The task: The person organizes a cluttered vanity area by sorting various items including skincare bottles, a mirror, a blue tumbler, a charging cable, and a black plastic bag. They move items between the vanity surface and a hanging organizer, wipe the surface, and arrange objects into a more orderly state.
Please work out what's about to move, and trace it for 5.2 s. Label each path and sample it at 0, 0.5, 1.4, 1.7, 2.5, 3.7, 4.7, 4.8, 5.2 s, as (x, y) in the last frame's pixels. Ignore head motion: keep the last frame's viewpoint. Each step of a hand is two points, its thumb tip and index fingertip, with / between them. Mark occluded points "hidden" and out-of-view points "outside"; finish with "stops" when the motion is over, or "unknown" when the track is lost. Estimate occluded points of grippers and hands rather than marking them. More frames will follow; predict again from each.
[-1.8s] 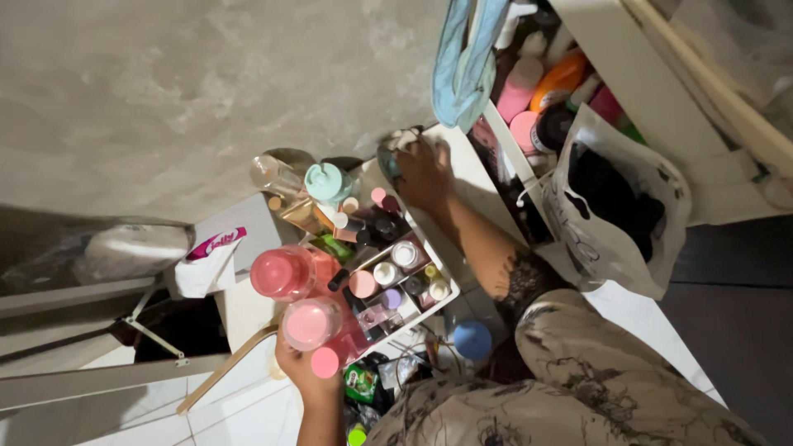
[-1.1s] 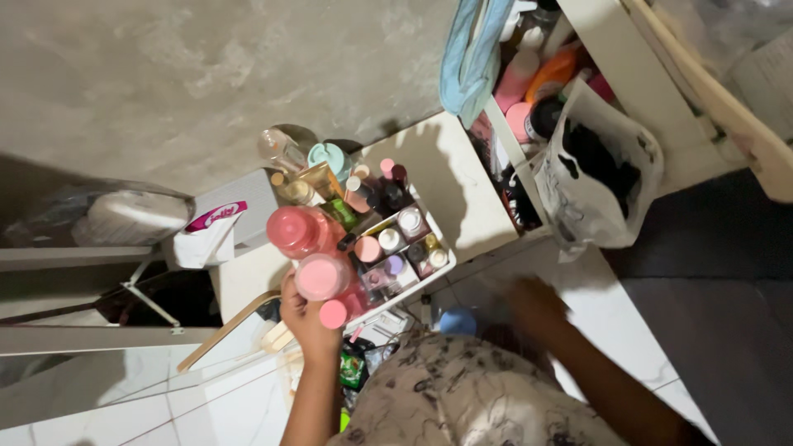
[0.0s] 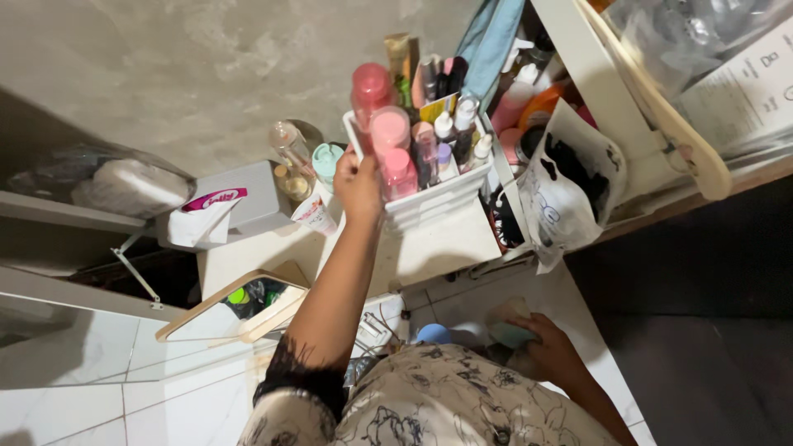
beige and blue cleaning cloth: (509, 326) (469, 321) (388, 259) (387, 257) (346, 263) (341, 279) (327, 289) stops
mint green jar: (327, 162) (327, 162) hidden hidden (334, 326) (346, 298) (331, 300) (334, 302) (328, 308)
white and pink Poise tube: (315, 214) (315, 214) (315, 214) (315, 214) (315, 214) (315, 214) (299, 247) (308, 237) (358, 317)
clear bottle with yellow label: (292, 147) (292, 147) (292, 147) (292, 147) (292, 147) (292, 147) (310, 220) (307, 212) (322, 329)
left hand: (371, 159)/(365, 172) (371, 146)/(367, 156) (352, 163)/(348, 155) (347, 164)/(346, 156) (302, 325)/(301, 317) (322, 303)/(320, 299) (325, 313)/(329, 297) (330, 324)/(335, 308) (370, 373)/(330, 318)
right hand: (532, 347)/(509, 321) (492, 332)/(473, 310) (404, 284)/(397, 249) (402, 282)/(397, 248) (379, 262)/(365, 238) (378, 301)/(359, 271) (323, 255)/(296, 210) (319, 254)/(304, 202) (355, 374)/(354, 362)

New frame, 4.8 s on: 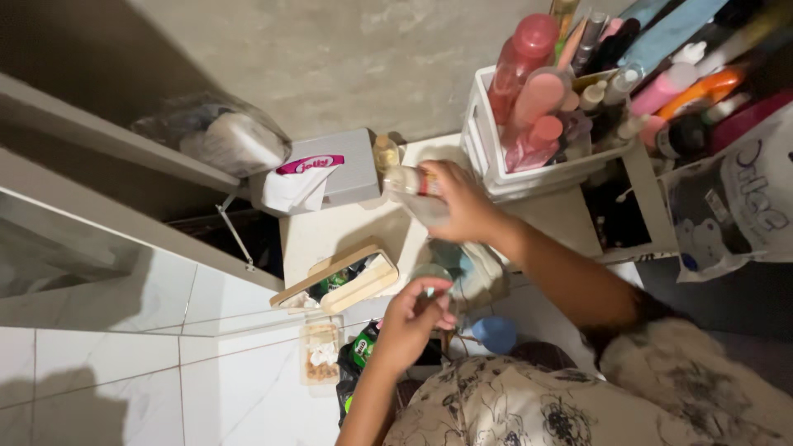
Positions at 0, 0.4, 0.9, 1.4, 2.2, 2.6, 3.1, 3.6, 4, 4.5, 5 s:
beige and blue cleaning cloth: (466, 266) (466, 266) (466, 266) (466, 266) (466, 266) (466, 266) (416, 157) (476, 296) (472, 252) (487, 247) (487, 247)
mint green jar: (431, 281) (423, 286) (413, 292) (404, 297) (424, 298) (413, 305) (399, 315) hidden hidden hidden (425, 308)
white and pink Poise tube: (424, 208) (478, 303) (430, 355) (420, 346) (447, 351) (453, 362) (440, 366) (423, 362) (456, 369) (472, 361) (465, 173)
clear bottle with yellow label: (413, 182) (432, 308) (400, 323) (378, 319) (402, 319) (411, 330) (399, 341) (379, 331) (406, 327) (429, 326) (444, 327)
small gold perfume bottle: (387, 152) (387, 152) (400, 155) (469, 208) (569, 219) (561, 220) stops
left hand: (447, 303)/(449, 287) (489, 361)/(438, 297) (464, 379)/(389, 319) (448, 375)/(380, 321) (468, 379)/(398, 322) (471, 387)/(398, 319) (455, 385)/(381, 322) (452, 384)/(375, 328) (469, 395)/(387, 308) (476, 395)/(402, 303) (468, 360)/(440, 311)
right hand: (432, 227)/(426, 170) (465, 360)/(455, 347) (404, 168)/(405, 136) (456, 220)/(461, 189) (559, 230)/(580, 206) (490, 285)/(494, 251) (423, 165)/(411, 151) (478, 299)/(456, 294) (506, 255)/(494, 238) (542, 271)/(547, 241) (468, 165)/(476, 146)

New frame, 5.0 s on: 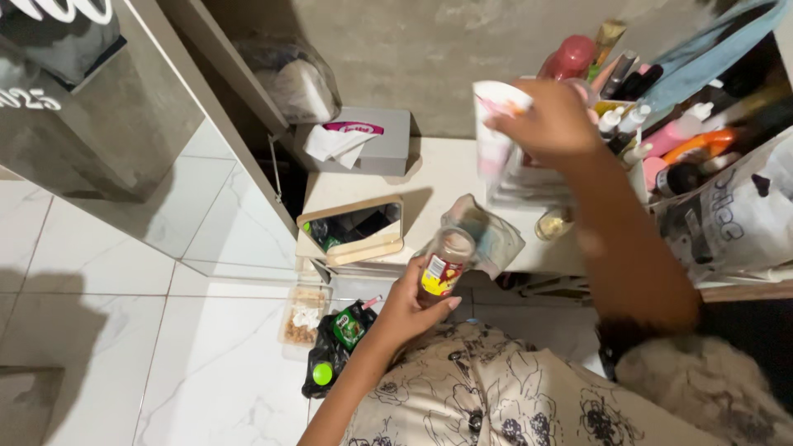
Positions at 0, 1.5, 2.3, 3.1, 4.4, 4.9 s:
mint green jar: (428, 254) (445, 163) hidden (476, 144) stops
white and pink Poise tube: (497, 125) (487, 165) stops
clear bottle with yellow label: (445, 263) (483, 113) hidden (492, 97) stops
left hand: (457, 302)/(440, 259) (469, 172)/(468, 150) (484, 124)/(477, 124) (467, 178)/(451, 153) (446, 256)/(457, 214) (442, 260)/(455, 213)
right hand: (497, 130)/(507, 119) (490, 95)/(488, 76) (491, 108)/(498, 89) (542, 192)/(539, 168) (448, 124)/(446, 124) (386, 146)/(387, 125)

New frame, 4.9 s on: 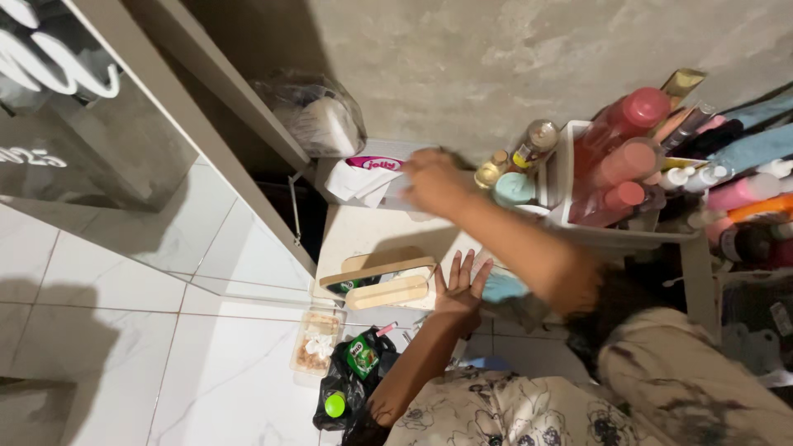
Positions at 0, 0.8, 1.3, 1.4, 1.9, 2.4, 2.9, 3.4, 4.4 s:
beige and blue cleaning cloth: (508, 291) (508, 291) (508, 291) (508, 291) (508, 291) (508, 291) (508, 291) (516, 290) (464, 316)
gray tissue box: (378, 177) (404, 177) (416, 171) stops
clear plastic bag with white pads: (316, 118) (316, 118) (298, 107) (338, 93) (630, 349) outside outside hidden hidden
left hand: (470, 313)/(485, 262) (477, 309)/(480, 262) (479, 310)/(485, 270) (476, 314)/(482, 270) (491, 308)/(493, 258) (476, 296)/(496, 249) (480, 306)/(495, 254) (506, 287)/(481, 266) (392, 285)/(381, 276)
right hand: (413, 191)/(414, 168) (372, 181)/(368, 153) (338, 126)/(337, 122) (394, 136)/(401, 129) (681, 389)/(672, 357) outside outside (594, 382)/(604, 358) (479, 335)/(469, 321)

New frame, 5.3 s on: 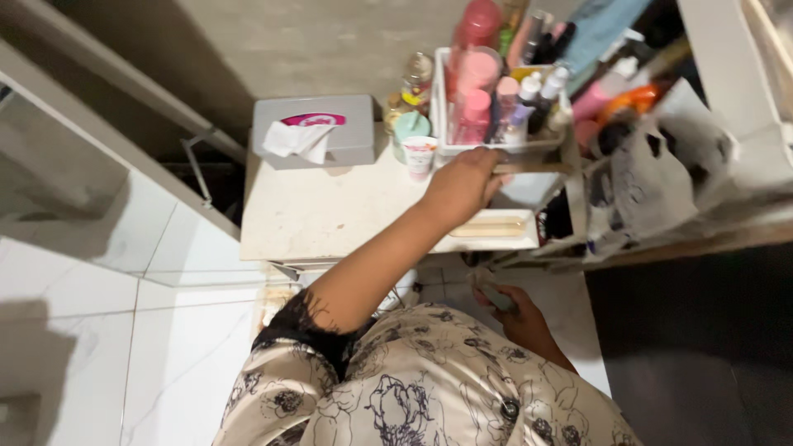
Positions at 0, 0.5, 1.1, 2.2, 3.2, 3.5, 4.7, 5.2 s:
beige and blue cleaning cloth: (494, 295) (451, 304) (355, 186) hidden (379, 314) (388, 307) (500, 319) (500, 319)
gray tissue box: (313, 130) (311, 142) (261, 330) (249, 283) (324, 143) (316, 134) (313, 126) (313, 126)
wood-framed table mirror: (511, 201) (490, 206) stops
pink lip balm tube: (331, 296) (331, 296) (331, 296) (331, 296) (331, 296) (331, 296) hidden (339, 310)
left hand: (503, 175)/(495, 163) (305, 151)/(306, 134) (251, 370)/(231, 339) (242, 331)/(216, 291) (330, 166)/(348, 130) (325, 157)/(342, 120) (334, 308)/(330, 304) (341, 314)/(342, 313)
right hand: (494, 312)/(495, 291) (455, 319)/(451, 297) (345, 208)/(365, 180) (331, 239)/(313, 232) (400, 313)/(376, 307) (397, 306)/(387, 295) (462, 330)/(460, 320) (385, 295)/(379, 283)

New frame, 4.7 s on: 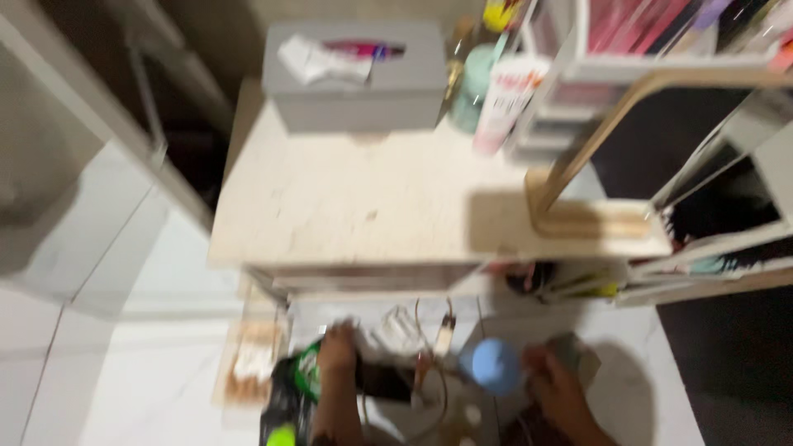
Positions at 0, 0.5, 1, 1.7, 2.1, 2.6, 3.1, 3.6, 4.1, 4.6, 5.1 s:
pink lip balm tube: hidden (370, 346) (500, 229) (723, 65) outside outside hidden hidden hidden hidden hidden
blue tumbler with straw: (493, 364) (493, 364) (493, 364) (493, 364) (493, 364) (493, 364) (493, 364) (493, 364) (497, 364) (484, 392) (203, 144)
left hand: (351, 331)/(345, 326) (373, 339)/(373, 339) (532, 234)/(547, 232) (682, 191)/(679, 108) (514, 268)/(512, 212) (456, 283)/(456, 240) (430, 311)/(437, 266) (377, 423)/(378, 389) outside outside (282, 235)/(149, 158)
right hand: (534, 371)/(529, 356) (475, 313)/(464, 292) (596, 261)/(564, 163) outside outside outside outside (494, 393)/(496, 327) (485, 380)/(512, 325) (479, 426)/(501, 348) outside/(468, 393)

